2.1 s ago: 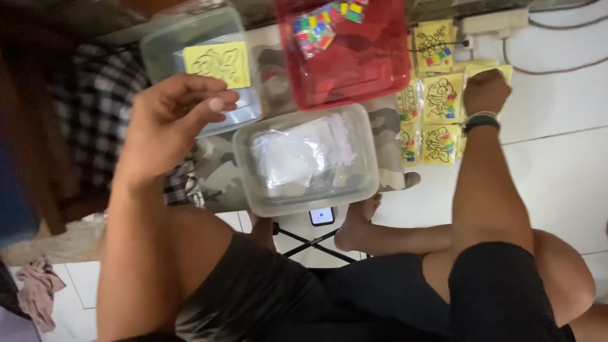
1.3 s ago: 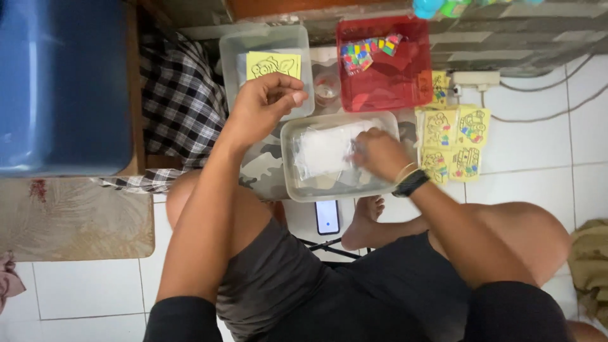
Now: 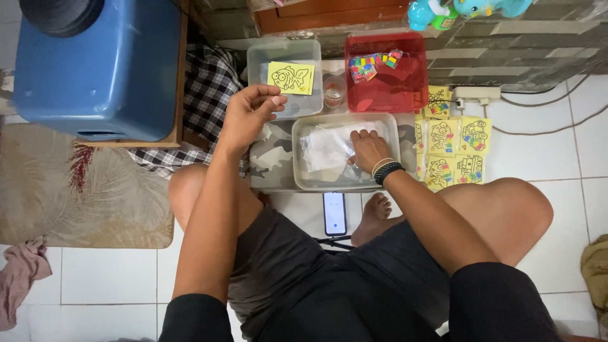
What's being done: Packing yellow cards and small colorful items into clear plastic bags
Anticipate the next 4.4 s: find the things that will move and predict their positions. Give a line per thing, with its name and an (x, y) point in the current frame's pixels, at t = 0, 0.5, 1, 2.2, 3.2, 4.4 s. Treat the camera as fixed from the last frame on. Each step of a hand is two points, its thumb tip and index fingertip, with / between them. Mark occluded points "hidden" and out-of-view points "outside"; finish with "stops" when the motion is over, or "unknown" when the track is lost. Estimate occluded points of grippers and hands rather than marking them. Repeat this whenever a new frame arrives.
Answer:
clear plastic bag: hidden hidden hidden (337, 107) (282, 18) (273, 27)
left hand: (279, 100)/(280, 91) (279, 98)/(281, 90) (278, 97)/(279, 87) (328, 104)/(334, 101) (287, 25)/(285, 26) (271, 22)/(271, 17)
right hand: (351, 161)/(355, 143) (350, 161)/(355, 144) (356, 159)/(358, 142) (347, 99)/(344, 89) (331, 75)/(322, 75) (291, 97)/(289, 82)

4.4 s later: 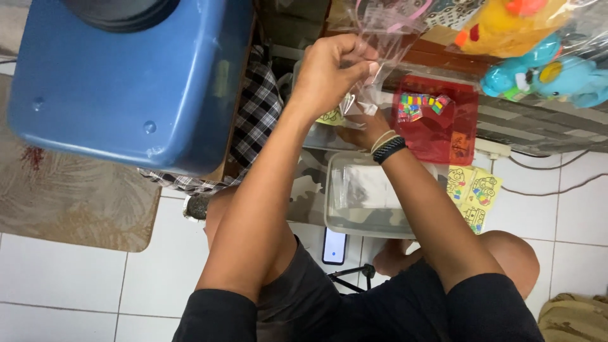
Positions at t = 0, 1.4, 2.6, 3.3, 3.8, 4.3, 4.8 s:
yellow card with fish drawing: (333, 114) (493, 115) (477, 116) (468, 126) (469, 126) (446, 133) (438, 135)
clear plastic bag: (373, 71) (413, 142) (419, 159) (427, 161) (421, 156) (423, 148) (438, 138)
left hand: (374, 65)/(374, 59) (408, 138)/(412, 130) (422, 155)/(426, 146) (428, 159)/(427, 158) (418, 155)/(423, 146) (415, 155)/(412, 155) (422, 152)/(418, 150)
right hand: (337, 129)/(338, 111) (518, 116)/(534, 113) (504, 117)/(510, 109) (492, 123)/(496, 110) (495, 122)/(497, 109) (483, 124)/(480, 109) (463, 126)/(474, 119)

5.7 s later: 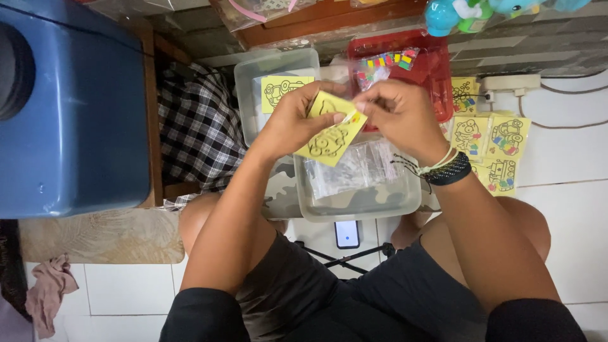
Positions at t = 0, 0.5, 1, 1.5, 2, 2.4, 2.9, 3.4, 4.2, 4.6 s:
yellow card with fish drawing: (332, 128) (331, 109) (305, 90) (300, 89) (321, 104) (335, 119) (342, 125) (344, 120) (298, 77) (297, 80)
clear plastic bag: (342, 111) (341, 93) (312, 70) (307, 66) (335, 90) (346, 110) (351, 111) (352, 103) (295, 62) (296, 65)
strip of small colorful packets: hidden hidden hidden (382, 81) (389, 76) (373, 94) (360, 111) (358, 124) (316, 83) (312, 87)
left hand: (343, 120)/(346, 96) (322, 110)/(325, 104) (295, 92)/(298, 86) (293, 92)/(294, 87) (307, 111)/(313, 98) (315, 126)/(327, 111) (333, 129)/(340, 119) (342, 126)/(345, 115) (294, 78)/(295, 69) (291, 81)/(291, 69)
right hand: (359, 105)/(356, 98) (364, 97)/(370, 102) (388, 84)/(378, 64) (387, 78)/(385, 78) (400, 75)/(408, 66) (378, 90)/(375, 83) (372, 106)/(369, 97) (372, 90)/(369, 82) (362, 94)/(356, 88) (345, 123)/(338, 118)

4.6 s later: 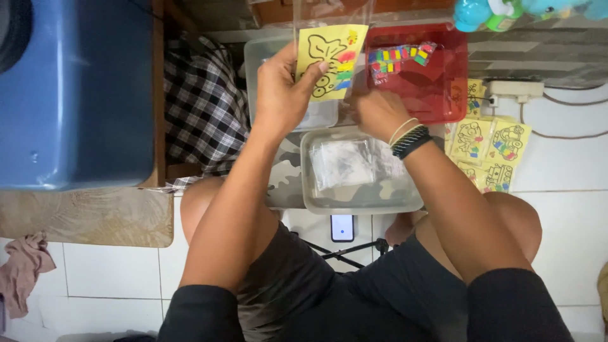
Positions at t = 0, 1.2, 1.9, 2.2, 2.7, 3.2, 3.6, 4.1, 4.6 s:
yellow card with fish drawing: (330, 62) (323, 58) (325, 58) (324, 58) (354, 87) (372, 110) (375, 116) (372, 102) (378, 105)
clear plastic bag: (331, 46) (324, 51) (327, 50) (326, 47) (364, 72) (380, 98) (385, 104) (381, 84) (381, 93)
strip of small colorful packets: (345, 71) (335, 69) (336, 69) (335, 70) (357, 100) (373, 120) (384, 129) (382, 113) (392, 115)
thin wooden stick: hidden hidden hidden (366, 92) (439, 75) (405, 86) hidden hidden hidden
left hand: (324, 63)/(325, 50) (315, 59)/(318, 50) (318, 59)/(320, 48) (317, 59)/(318, 55) (344, 89)/(342, 87) (364, 110)/(356, 112) (370, 116)/(364, 118) (368, 102)/(365, 103) (380, 103)/(383, 80)
right hand: (362, 115)/(355, 109) (356, 117)/(347, 119) (362, 93)/(355, 95) (360, 95)/(363, 96) (464, 66)/(463, 67) (408, 81)/(410, 77) (389, 92)/(392, 87) (412, 82)/(431, 42) (405, 88)/(408, 91)

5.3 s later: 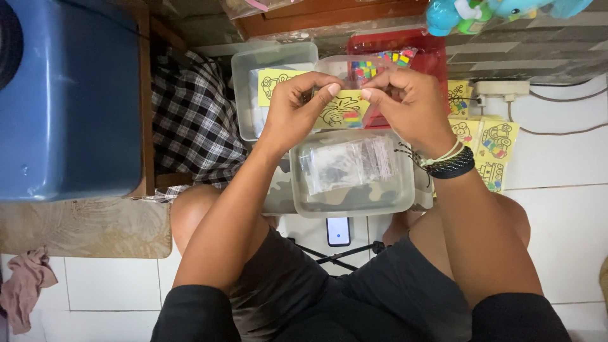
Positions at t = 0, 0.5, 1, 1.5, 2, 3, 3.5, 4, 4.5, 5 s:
yellow card with fish drawing: (342, 109) (342, 108) (351, 104) (339, 99) (340, 99) (345, 98) (393, 100) (465, 122) (499, 133) (497, 135)
clear plastic bag: (346, 92) (346, 88) (359, 76) (343, 75) (343, 84) (345, 97) (393, 100) (465, 122) (499, 133) (497, 135)
strip of small colorful packets: (353, 119) (354, 116) (360, 118) (351, 113) (352, 109) (362, 112) (414, 114) hidden hidden hidden
left hand: (340, 83)/(347, 78) (325, 76)/(330, 60) (342, 97)/(343, 70) (331, 84)/(336, 70) (333, 87)/(336, 71) (324, 85)/(325, 87) (335, 100)/(334, 98) (332, 98)/(331, 97) (307, 95)/(306, 96) (314, 99)/(313, 99)
right hand: (361, 94)/(363, 89) (370, 80)/(368, 95) (386, 65)/(376, 74) (365, 82)/(393, 28) (367, 84)/(369, 68) (367, 85)/(373, 77) (414, 88)/(420, 91) unknown

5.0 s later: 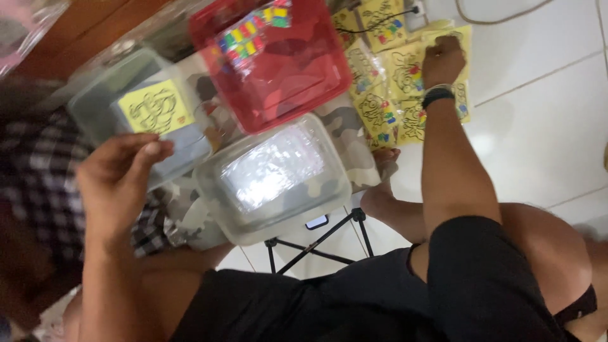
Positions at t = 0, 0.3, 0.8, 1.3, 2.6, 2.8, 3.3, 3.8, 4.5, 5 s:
clear plastic bag: hidden hidden hidden (251, 181) (156, 163) outside outside outside outside outside
yellow card with car drawing: (157, 109) (157, 109) (157, 109) (157, 109) (157, 109) (157, 109) (157, 109) (157, 109) (151, 123) (170, 144)
left hand: (156, 143)/(158, 141) (178, 155)/(179, 146) (155, 170)/(164, 157) (146, 189)/(150, 175) (158, 160)/(155, 144) (38, 147)/(29, 144) outside outside outside (8, 153)/outside
right hand: (436, 50)/(433, 49) outside (281, 181)/(258, 162) (266, 177)/(256, 175) (150, 135)/(123, 80) (176, 128)/(170, 114) (163, 149)/(149, 140) (184, 120)/(168, 105) (160, 95)/(159, 92) (190, 118)/(168, 93)

